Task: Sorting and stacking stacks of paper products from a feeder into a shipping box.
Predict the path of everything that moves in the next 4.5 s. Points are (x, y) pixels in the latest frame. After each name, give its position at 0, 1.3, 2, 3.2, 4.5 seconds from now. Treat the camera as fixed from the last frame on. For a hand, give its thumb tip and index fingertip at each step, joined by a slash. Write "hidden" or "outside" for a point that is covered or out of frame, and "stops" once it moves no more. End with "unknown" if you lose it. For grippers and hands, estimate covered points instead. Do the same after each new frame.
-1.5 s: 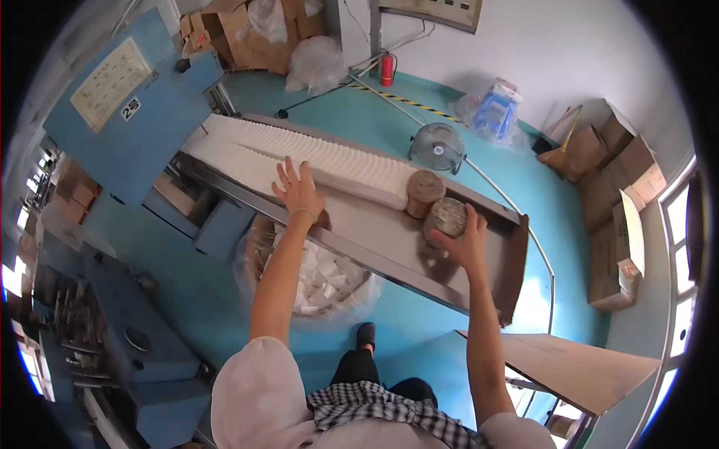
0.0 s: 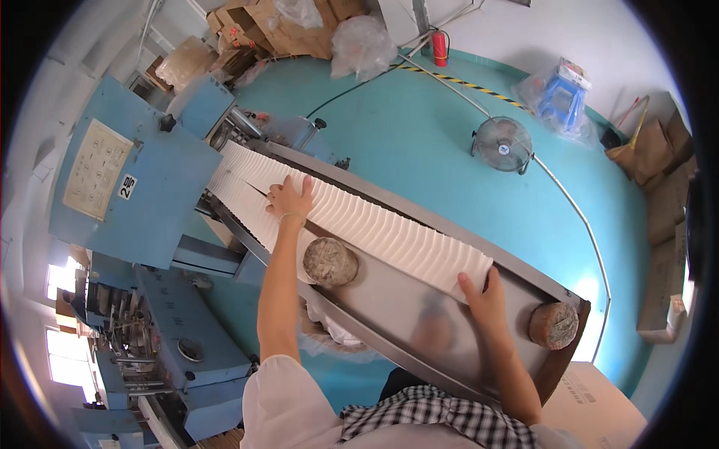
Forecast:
long row of white napkins: (393, 236) (399, 242) (446, 262) (431, 245) hidden
left hand: (308, 181)/(286, 179) (322, 186)/(293, 188) (359, 234)/(347, 197) (351, 194)/(347, 167) unknown
right hand: (461, 275)/(475, 269) (466, 279)/(483, 266) (499, 322)/(544, 317) (492, 302)/(540, 266) unknown

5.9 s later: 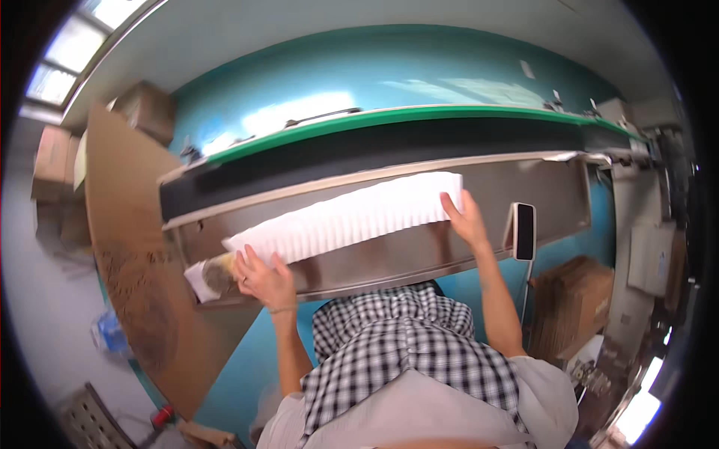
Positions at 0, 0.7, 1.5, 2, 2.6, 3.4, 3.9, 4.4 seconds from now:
long row of white napkins: (348, 219) (341, 216) (325, 222) (318, 221) (313, 224) stops
small white napkin bundle: hidden (517, 140) (544, 95) stops
small white napkin bundle: hidden hidden (472, 157) (561, 107) stops
small white napkin bundle: hidden hidden hidden (475, 143) (538, 90) stops
small white napkin bundle: hidden hidden hidden hidden (431, 192) (468, 136) (503, 123) (550, 95)
small white napkin bundle: hidden hidden hidden hidden hidden (422, 195) (452, 142) (491, 132)
left hand: (279, 251)/(251, 244) (440, 202)/(429, 167) (431, 212)/(424, 172) (424, 211)/(417, 171) (414, 211)/(410, 170) (410, 215)/(403, 173) stops
right hand: (443, 195)/(448, 194) (448, 189)/(444, 192) (444, 187)/(444, 191) (433, 185)/(431, 184) (432, 187)/(427, 194) (423, 188)/(422, 191) (504, 144)/(492, 153) (495, 148)/(506, 156)

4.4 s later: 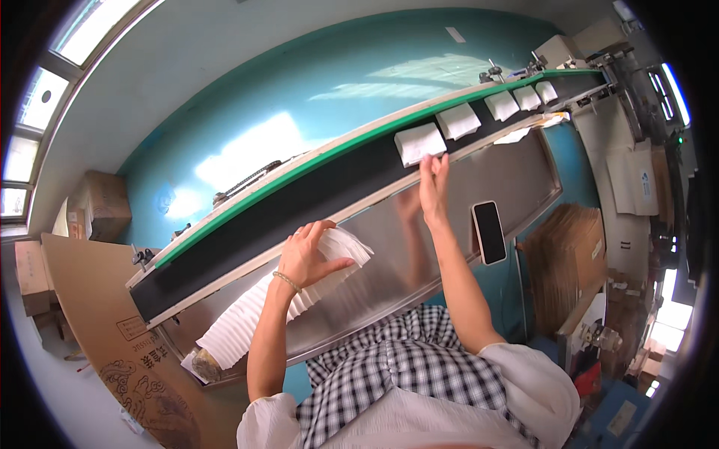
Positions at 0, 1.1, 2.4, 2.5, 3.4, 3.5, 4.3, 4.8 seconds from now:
long row of white napkins: (261, 305) (254, 308) (251, 309) (250, 308) (246, 314) (245, 313) stops
small white napkin bundle: (420, 144) (453, 146) (453, 146) (453, 146) (453, 146) (453, 146) hidden hidden
small white napkin bundle: hidden hidden (305, 263) (306, 262) (366, 173) stops
small white napkin bundle: hidden hidden hidden hidden (242, 298) (242, 307) (301, 235) (301, 235)
small white napkin bundle: hidden hidden hidden hidden hidden hidden (248, 245) (228, 277)
left hand: (352, 262)/(333, 227) (348, 264)/(329, 226) (334, 273)/(313, 232) (333, 271)/(311, 232) (324, 280)/(302, 239) (322, 282)/(300, 241) (311, 287)/(291, 252) (305, 288)/(280, 246)
right hand: (431, 156)/(448, 155) (368, 190)/(369, 183) (336, 244)/(338, 245) (335, 245)/(337, 245) (310, 252)/(317, 240) (313, 252)/(319, 242) (322, 212)/(321, 214) (301, 259)/(312, 260)

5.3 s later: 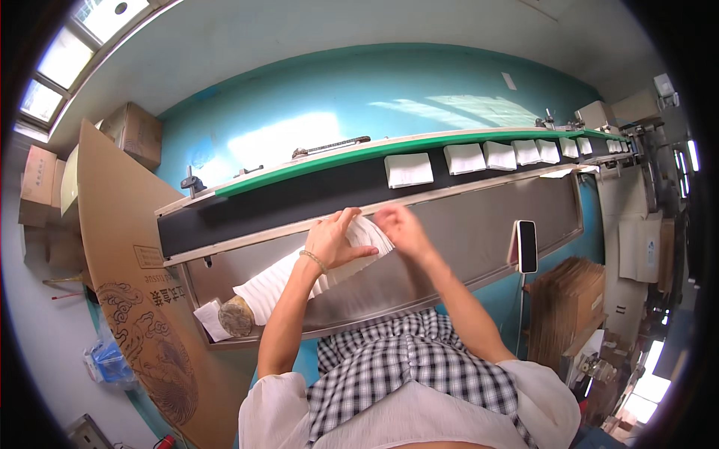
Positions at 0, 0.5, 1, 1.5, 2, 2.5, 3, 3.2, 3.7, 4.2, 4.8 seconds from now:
long row of white napkins: (292, 273) (283, 280) (278, 280) (278, 280) (289, 277) (287, 280) (287, 278) (288, 276) (288, 278) (284, 283) (290, 281)
small white napkin bundle: hidden (365, 181) (438, 205) (438, 205) (438, 205) (438, 205) (438, 205) (438, 205) hidden hidden hidden
small white napkin bundle: hidden hidden (345, 209) (377, 184) (377, 184) (377, 184) (377, 184) (377, 184) (377, 184) hidden hidden
small white napkin bundle: hidden hidden hidden (340, 213) (350, 196) (350, 196) (350, 196) (350, 196) (350, 196) (350, 196) hidden
small white napkin bundle: hidden hidden hidden hidden (327, 224) (490, 199) stops
small white napkin bundle: hidden hidden hidden hidden hidden (328, 246) (307, 255) (339, 222) (484, 168) stops
small white napkin bundle: hidden hidden hidden hidden hidden hidden hidden hidden (327, 253) (368, 177) (404, 173)
small white napkin bundle: hidden hidden hidden hidden hidden hidden hidden hidden hidden (319, 246) (368, 175)
left hand: (377, 254)/(357, 214) (362, 258)/(347, 221) (358, 263)/(340, 224) (351, 265)/(333, 230) (343, 272)/(326, 235) (335, 277)/(318, 238) (330, 271)/(311, 227) (332, 268)/(316, 227) (327, 275)/(312, 233) (322, 276)/(307, 231) (319, 278)/(304, 243)
right hand: (380, 217)/(380, 212) (379, 186)/(369, 198) (374, 203)/(372, 204) (364, 213)/(364, 211) (361, 216)/(361, 214) (351, 234)/(351, 232) (328, 241)/(331, 233) (361, 211)/(360, 213) (333, 246)/(334, 245) (315, 252)/(323, 246) (423, 162)/(439, 159)

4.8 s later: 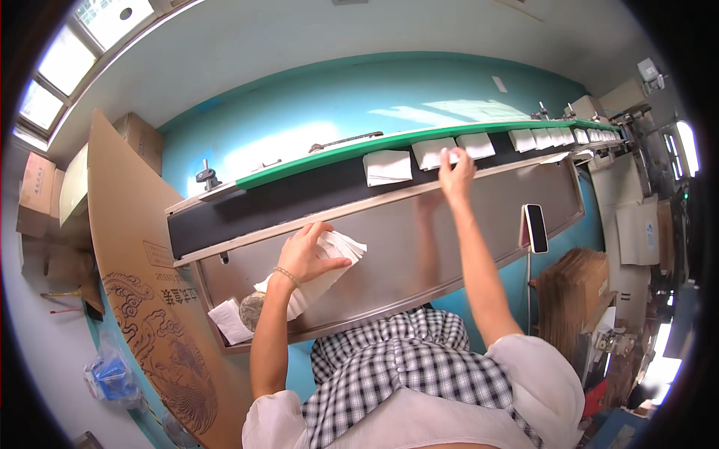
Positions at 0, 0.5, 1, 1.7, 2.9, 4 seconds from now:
small white napkin bundle: (434, 153) (480, 144) (480, 144) (480, 144) (480, 144) hidden
small white napkin bundle: (388, 167) (427, 159) (453, 151) (489, 143) (545, 141) hidden
small white napkin bundle: hidden hidden hidden hidden (451, 156) (559, 139)
left hand: (350, 264)/(331, 231) (349, 262)/(331, 230) (345, 263)/(327, 231) (346, 260)/(327, 228) (342, 269)/(323, 233) (331, 279)/(310, 234)
right hand: (441, 152)/(454, 150) (432, 180)/(453, 158) (381, 203)/(392, 188) (488, 151)/(487, 144) (407, 169)/(401, 166) (326, 253)/(332, 241)

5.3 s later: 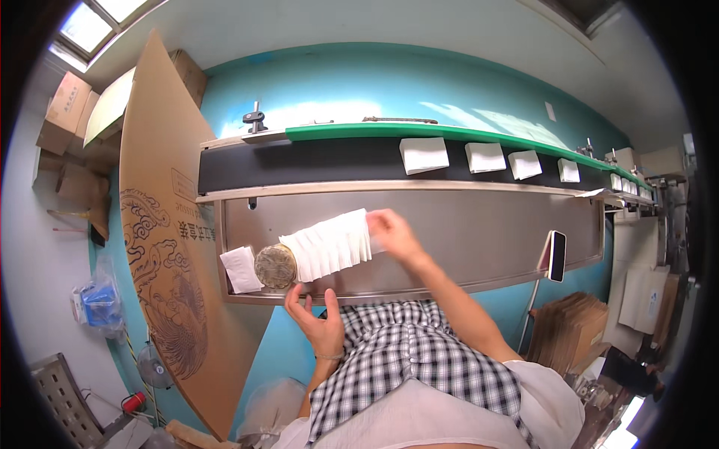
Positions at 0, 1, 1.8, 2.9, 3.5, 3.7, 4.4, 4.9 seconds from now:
long row of white napkins: (327, 245) (383, 212) (356, 203) (364, 196) (352, 140) (368, 144) (441, 211) (441, 211)
small white napkin bundle: hidden (383, 218) (571, 170) (571, 170) (571, 170) (571, 170) (571, 170) hidden
small white napkin bundle: hidden hidden (388, 197) (551, 168) (551, 168) (551, 168) (551, 168) hidden
small white napkin bundle: hidden hidden hidden (421, 170) (526, 164) (526, 164) (526, 164) hidden
small white napkin bundle: hidden hidden hidden hidden (460, 162) (479, 161) (513, 163) (527, 162)
left hand: (330, 292)/(299, 283) (388, 234)/(340, 202) (365, 227)/(327, 202) (368, 227)/(344, 201) (335, 177)/(345, 151) (339, 175)/(338, 144) (337, 374)/(328, 368) (348, 403)/(339, 400)
right hand: (368, 217)/(369, 214) (386, 208)/(382, 210) (390, 203)/(388, 201) (400, 194)/(400, 194) (410, 178)/(414, 181) (462, 178)/(470, 178) (485, 183)/(493, 177) (473, 208)/(482, 198)

